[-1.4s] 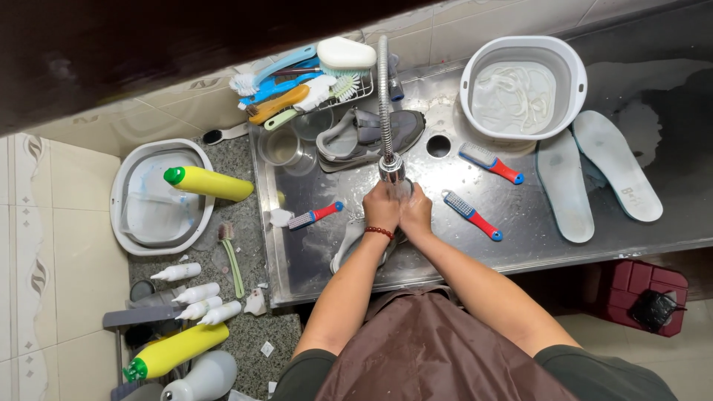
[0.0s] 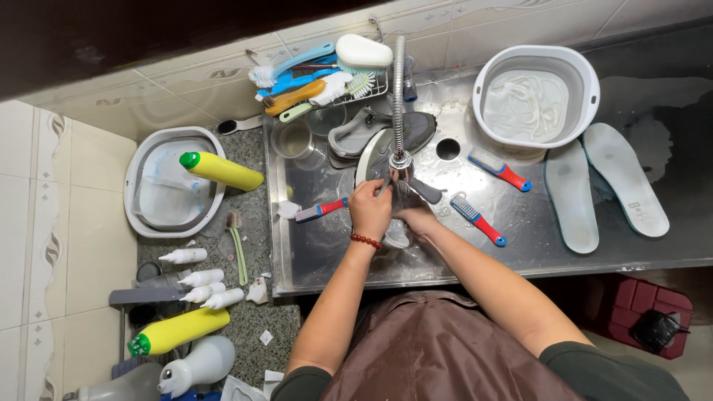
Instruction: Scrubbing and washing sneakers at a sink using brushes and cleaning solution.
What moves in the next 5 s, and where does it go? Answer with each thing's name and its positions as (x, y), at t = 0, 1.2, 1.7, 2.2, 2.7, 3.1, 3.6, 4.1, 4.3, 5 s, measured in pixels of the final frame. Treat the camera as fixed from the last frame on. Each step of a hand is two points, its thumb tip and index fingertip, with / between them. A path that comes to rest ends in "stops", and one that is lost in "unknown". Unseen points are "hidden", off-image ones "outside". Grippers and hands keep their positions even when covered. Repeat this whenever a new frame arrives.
grey sneaker with white star: (390, 184) (387, 179) (397, 176) (402, 177) (409, 180) (402, 178) (380, 175) (380, 184) (384, 195) (386, 248)
left hand: (388, 186)/(382, 183) (375, 219)/(371, 185) (389, 213)/(369, 181) (389, 213)/(373, 179) (393, 204)/(396, 192) (386, 204)/(373, 177) (365, 204)/(351, 175) (362, 208)/(352, 183) (361, 211)/(357, 189) (368, 235)/(374, 238)
right hand: (392, 213)/(394, 208) (394, 218)/(391, 211) (417, 206)/(420, 201) (416, 206)/(426, 207) (425, 195)/(442, 211) (431, 175)/(423, 187) (402, 206)/(400, 203) (409, 189)/(411, 188) (413, 200)/(406, 184) (405, 206)/(400, 185)

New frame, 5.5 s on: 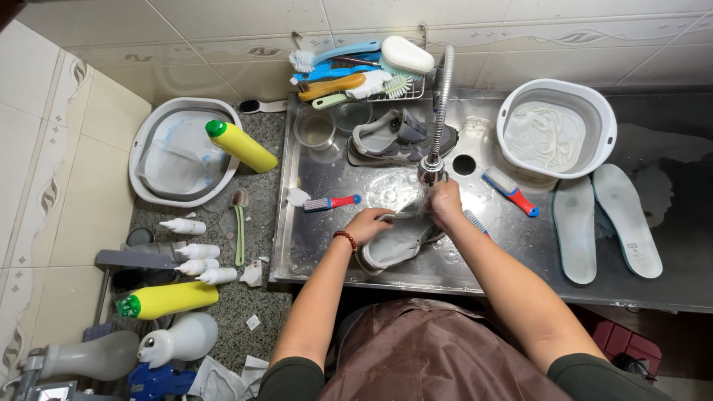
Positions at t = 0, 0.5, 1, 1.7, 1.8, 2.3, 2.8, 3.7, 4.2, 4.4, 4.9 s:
grey sneaker with white star: (399, 236) (438, 218) (448, 208) (479, 187) (475, 193) (432, 208) (396, 217) (385, 223) (413, 224) (412, 230) (417, 232)
left hand: (391, 222)/(393, 215) (434, 201)/(426, 192) (439, 199)/(429, 190) (422, 200)/(424, 189) (419, 207)/(415, 187) (378, 199)/(397, 199) (344, 217)/(360, 213) (335, 231)/(347, 226) (383, 242)/(372, 225) (413, 224)/(394, 201) (418, 217)/(403, 205)
right hand: (435, 178)/(426, 180) (508, 149)/(486, 148) (528, 154)/(502, 153) (556, 188)/(529, 190) (564, 198)/(540, 202) (507, 202)/(483, 205) (448, 176)/(449, 170) (420, 189)/(427, 176) (443, 173)/(448, 160) (430, 180)/(432, 162) (439, 171)/(434, 166)

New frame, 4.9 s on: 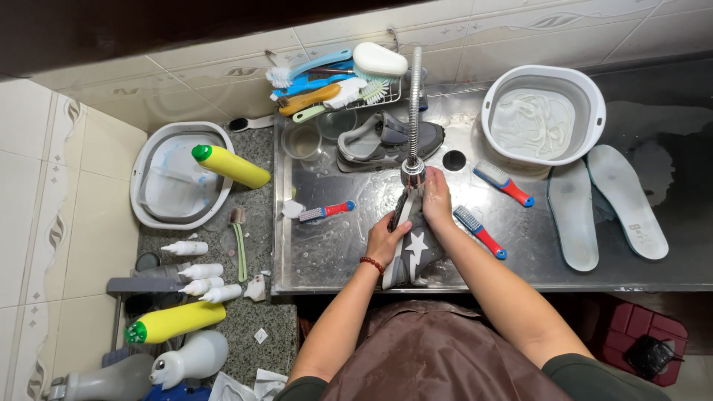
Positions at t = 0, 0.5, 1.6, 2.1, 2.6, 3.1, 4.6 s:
grey sneaker with white star: (412, 237) (400, 239) (383, 225) (389, 227) (392, 227) (394, 241) (407, 243)
wooden scrub brush: (310, 99) (310, 99) (310, 99) (310, 99) (298, 108) (421, 227) (424, 207)
flexible chrome faucet: (413, 127) (413, 127) (377, 89) (396, 112) (402, 116) stops
left hand: (410, 224)/(396, 212) (386, 226)/(390, 218) (362, 226)/(375, 217) (374, 224)/(378, 205) (381, 223)/(373, 205) (379, 215)/(388, 211) (386, 211)/(388, 229)
right hand: (429, 174)/(424, 168) (417, 180)/(408, 183) (359, 145)/(361, 126) (380, 164)/(394, 121) (319, 104)/(308, 90) (429, 240)/(425, 210) (430, 214)/(428, 197)

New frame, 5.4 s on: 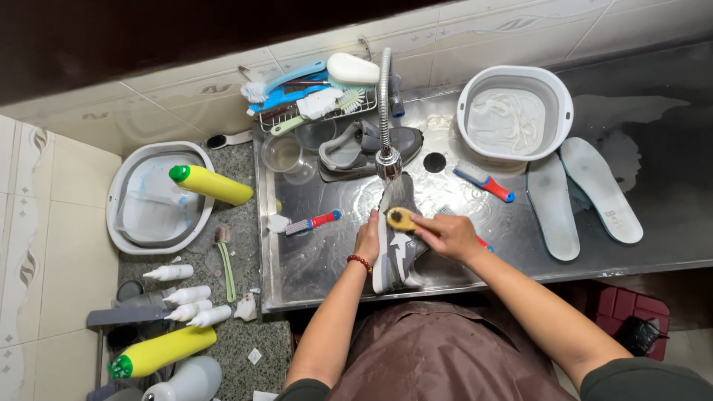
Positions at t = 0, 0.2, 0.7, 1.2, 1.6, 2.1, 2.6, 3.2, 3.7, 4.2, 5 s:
wooden scrub brush: (407, 222) (398, 211) (404, 210) (411, 170) (402, 228) (411, 204) (426, 184) (414, 186) (420, 179) (428, 188) (415, 194)
left hand: (373, 210)/(384, 231) (373, 205)/(385, 222) (381, 205)/(377, 201) (390, 214)/(379, 201) (378, 209)/(372, 189) (382, 200)/(388, 181) (380, 197)/(396, 186) (380, 195)/(397, 190) (379, 194)/(395, 192) (371, 189)/(389, 186) (384, 185)/(388, 190)
right hand: (418, 227)/(413, 211) (406, 222)/(407, 201) (405, 222)/(411, 202) (412, 186)/(418, 171) (408, 242)/(412, 221) (411, 218)/(413, 195) (425, 192)/(428, 174) (412, 194)/(413, 174) (417, 186)/(421, 168) (426, 196)/(430, 180) (414, 200)/(419, 186)

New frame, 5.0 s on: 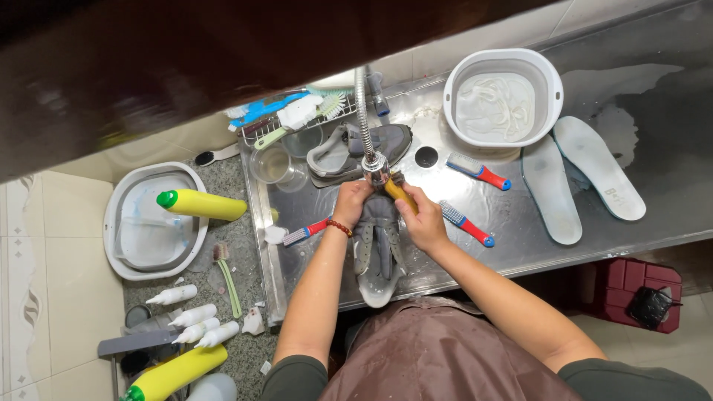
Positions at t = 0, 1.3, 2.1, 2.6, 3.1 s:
grey sneaker with white star: (379, 243) (389, 236) (394, 233) (383, 229) (392, 237)
wooden scrub brush: (400, 195) (396, 211) (418, 211) (400, 224) (390, 219)
left hand: (371, 187)/(377, 191) (346, 180)/(359, 179) (360, 175)/(360, 173) (387, 227)/(382, 218) (387, 235)/(385, 215)
right hand: (399, 202)/(404, 186) (397, 220)/(400, 204) (409, 234)/(418, 201) (393, 248)/(400, 218) (393, 228)/(388, 205)

